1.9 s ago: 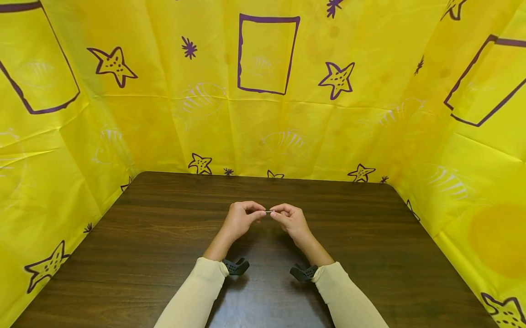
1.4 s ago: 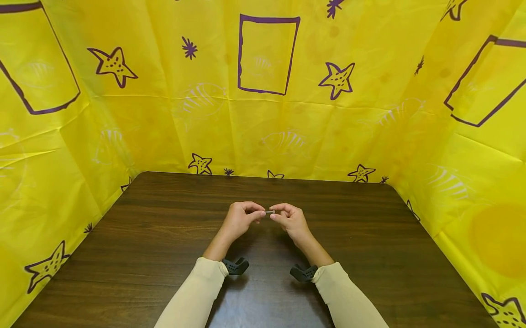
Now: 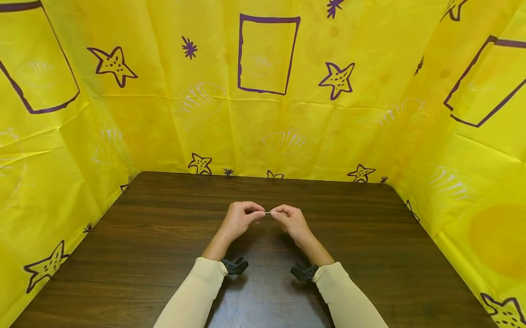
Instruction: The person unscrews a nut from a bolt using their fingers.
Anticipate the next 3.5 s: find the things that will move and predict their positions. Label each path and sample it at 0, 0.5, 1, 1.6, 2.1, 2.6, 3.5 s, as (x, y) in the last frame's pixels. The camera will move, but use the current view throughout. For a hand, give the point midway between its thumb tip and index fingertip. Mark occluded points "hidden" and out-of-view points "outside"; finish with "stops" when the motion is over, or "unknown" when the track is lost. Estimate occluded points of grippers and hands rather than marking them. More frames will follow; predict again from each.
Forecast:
silver metal bolt: (268, 213) (268, 212) (267, 213) (269, 214) (267, 214) (267, 213) (265, 227)
small metal nut: (271, 213) (273, 212) (272, 213) (274, 215) (272, 214) (273, 213) (271, 226)
left hand: (262, 214) (261, 214) (261, 215) (262, 217) (261, 216) (260, 216) (257, 227)
right hand: (269, 215) (268, 214) (267, 215) (271, 217) (268, 217) (268, 216) (268, 227)

